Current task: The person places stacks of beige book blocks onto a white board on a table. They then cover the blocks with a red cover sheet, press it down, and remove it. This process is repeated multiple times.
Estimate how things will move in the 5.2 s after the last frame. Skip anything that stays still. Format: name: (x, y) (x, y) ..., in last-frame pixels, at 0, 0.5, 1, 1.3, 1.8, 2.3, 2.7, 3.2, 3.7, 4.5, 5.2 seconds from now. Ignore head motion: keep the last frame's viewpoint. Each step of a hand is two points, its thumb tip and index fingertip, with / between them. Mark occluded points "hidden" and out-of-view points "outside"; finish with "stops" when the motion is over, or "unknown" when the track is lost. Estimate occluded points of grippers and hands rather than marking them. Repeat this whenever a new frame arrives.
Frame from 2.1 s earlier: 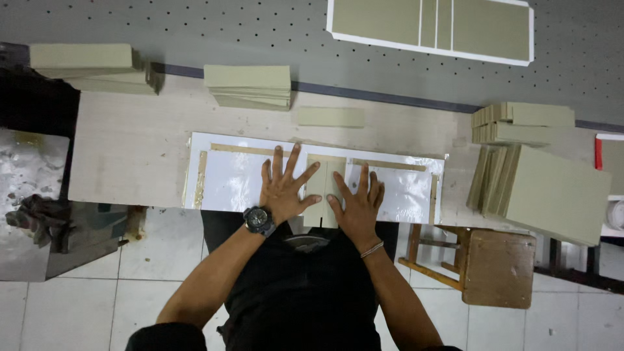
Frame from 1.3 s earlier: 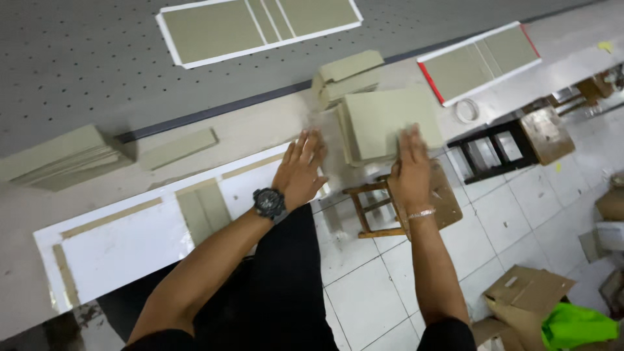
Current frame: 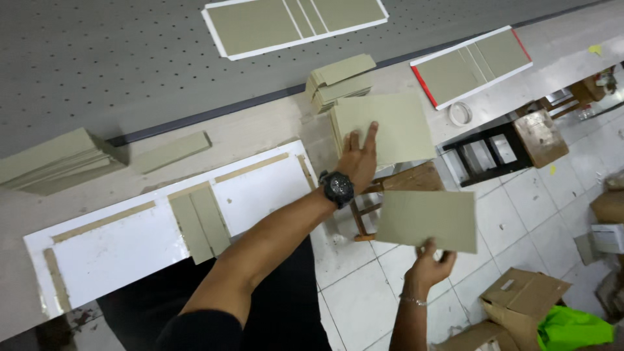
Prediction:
large beige cardboard panel: (427, 220) (303, 226) (265, 207) (256, 204) stops
large beige cardboard panel: (384, 129) (192, 120) (93, 289) (122, 272) (127, 268) (129, 263) (112, 265) stops
red cover sheet with white back: hidden outside outside outside outside outside outside outside outside (51, 81) outside
left hand: (369, 156)/(372, 140) (182, 187)/(166, 166) (153, 305)/(129, 292) (171, 290)/(151, 281) (149, 286)/(165, 285) (154, 277)/(169, 285) (130, 283)/(176, 287) (153, 230)/(142, 222) (159, 223)/(144, 210) (145, 223)/(128, 208) (146, 228)/(111, 209)
right hand: (431, 239)/(443, 244) (312, 259)/(320, 246) (280, 222)/(291, 219) (274, 219)/(285, 217) (179, 262)/(186, 244) (151, 258)/(151, 225) (169, 239)/(164, 211) (222, 215)/(223, 191) (213, 205)/(220, 174) (108, 121)/(99, 88) (83, 15)/outside

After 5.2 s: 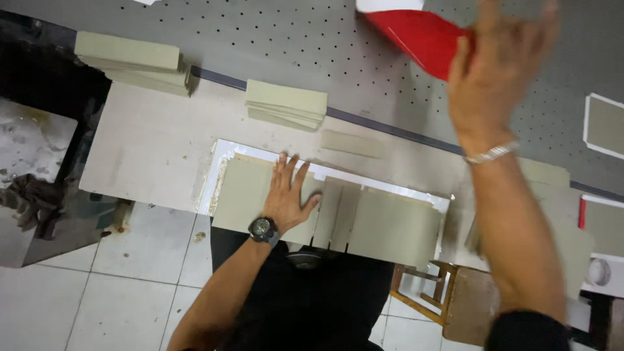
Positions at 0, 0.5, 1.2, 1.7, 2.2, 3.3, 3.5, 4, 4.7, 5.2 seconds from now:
red cover sheet with white back: (419, 37) (524, 181) (331, 259) (327, 234) (345, 223) (351, 222) (347, 230) (344, 227) (346, 225) (347, 222)
left hand: (320, 195)/(307, 162) (355, 172)/(318, 158) (221, 187)/(228, 167) (222, 178)/(230, 158) (233, 171)/(240, 156) (229, 176)/(230, 161) (257, 180)/(236, 159) (261, 187)/(233, 162) (261, 185)/(243, 159) (263, 185)/(248, 157)

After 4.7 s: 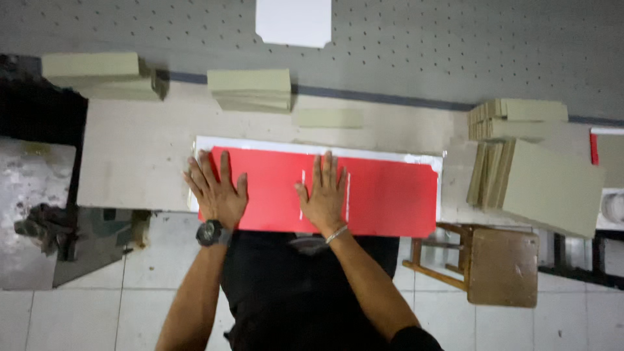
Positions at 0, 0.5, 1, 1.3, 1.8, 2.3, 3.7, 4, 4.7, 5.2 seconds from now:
narrow beige spine strip: hidden hidden hidden hidden (229, 80) outside (320, 23) stops
narrow beige spine strip: hidden hidden hidden hidden (294, 92) outside (343, 16) stops
large beige cardboard panel: hidden hidden hidden hidden (395, 104) outside (392, 22) stops
large beige cardboard panel: hidden hidden hidden hidden (182, 75) outside (278, 10) stops
red cover sheet with white back: (322, 193) (324, 189) (327, 199) (328, 204) (250, 81) outside (328, 25) stops
left hand: (246, 174)/(223, 151) (248, 174)/(227, 149) (232, 221)/(235, 200) (221, 220)/(225, 201) (43, 60)/outside outside (307, 196)/(303, 200) (319, 201)/(309, 184) (324, 200)/(324, 168) (324, 199)/(324, 166)
right hand: (296, 184)/(317, 155) (294, 185)/(317, 156) (408, 232)/(420, 206) (434, 223)/(426, 212) (483, 97)/(493, 82) (358, 4)/outside (341, 205)/(345, 216) (333, 208)/(351, 202) (330, 195)/(336, 174) (329, 198)/(335, 177)

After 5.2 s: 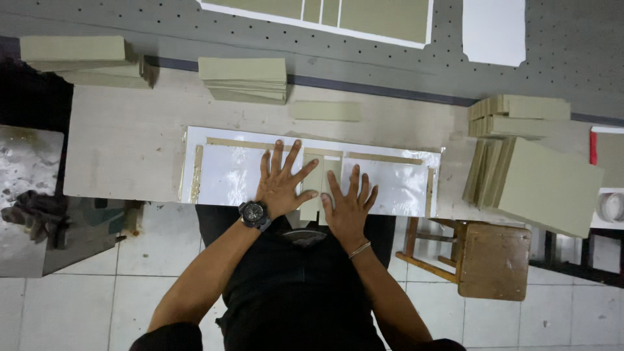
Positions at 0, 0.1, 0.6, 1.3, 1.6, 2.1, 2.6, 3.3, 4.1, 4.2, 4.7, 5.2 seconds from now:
large beige cardboard panel: (550, 187) (550, 187) (550, 187) (564, 204) outside (509, 295) (388, 198) (384, 191) stops
large beige cardboard panel: hidden hidden hidden hidden (545, 190) (565, 195) (303, 157) (249, 183) stops
left hand: (316, 194)/(318, 160) (316, 195)/(318, 161) (339, 193)/(349, 154) (492, 176)/(518, 162) (517, 221)/(538, 186) (520, 194)/(550, 200) (268, 189)/(304, 185) (222, 217)/(247, 208) (224, 210)/(248, 200) (224, 209)/(248, 200) (263, 208)/(269, 182) (295, 174)/(292, 154)
right hand: (322, 193)/(329, 171) (322, 190)/(330, 169) (353, 188)/(366, 166) (547, 237)/(552, 225) outside (481, 313)/(499, 313) (389, 227)/(402, 219) (386, 226)/(387, 228) (283, 188)/(295, 162) (283, 188)/(295, 162) (346, 178)/(359, 153) (354, 182)/(364, 161)

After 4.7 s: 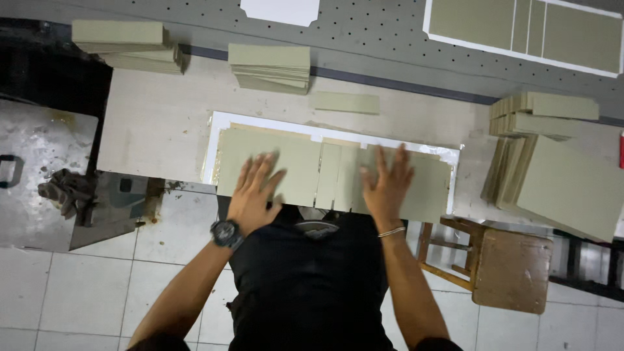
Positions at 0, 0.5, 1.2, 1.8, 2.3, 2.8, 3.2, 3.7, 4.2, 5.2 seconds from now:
red cover sheet with white back: (280, 11) (280, 11) (280, 11) outside outside (510, 69) (391, 162) (316, 182) (317, 176) (341, 176)
left hand: (280, 194)/(287, 169) (312, 164)/(310, 144) (308, 160)/(307, 142) (304, 156)/(303, 141) (305, 157)/(303, 145) (356, 132)/(342, 116) (270, 154)/(257, 150) (220, 150)/(231, 136) stops
right hand: (361, 171)/(375, 146) (369, 175)/(380, 155) (322, 74)/(335, 37) (376, 1)/outside outside unknown

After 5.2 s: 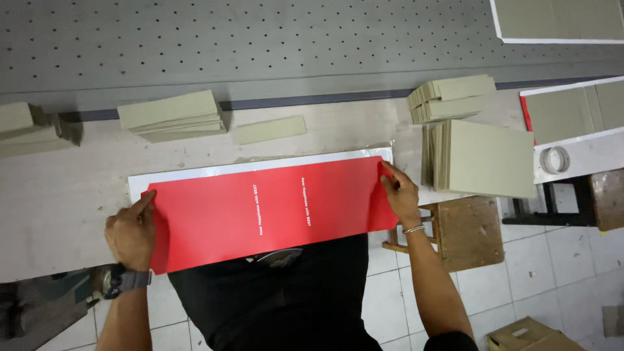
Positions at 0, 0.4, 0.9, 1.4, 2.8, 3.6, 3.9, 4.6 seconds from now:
narrow beige spine strip: hidden hidden hidden hidden hidden (280, 51) outside outside
narrow beige spine strip: hidden hidden hidden hidden hidden (311, 52) outside outside
large beige cardboard panel: hidden hidden hidden hidden hidden (395, 54) outside outside
large beige cardboard panel: hidden hidden hidden hidden hidden (159, 41) outside outside
red cover sheet with white back: (279, 207) (277, 208) (270, 210) (272, 209) (275, 212) (293, 51) outside outside
left hand: (148, 207)/(152, 191) (159, 204)/(153, 192) (187, 205)/(152, 191) (184, 205)/(159, 185) (194, 265)/(183, 231) outside (186, 60)/(176, 40) (256, 161)/(251, 150)
right hand: (385, 178)/(384, 162) (382, 177)/(383, 162) (299, 194)/(320, 171) (273, 204)/(286, 174) (360, 229)/(365, 201) (465, 19)/(500, 1) (348, 86)/(351, 68) (296, 128)/(295, 106)

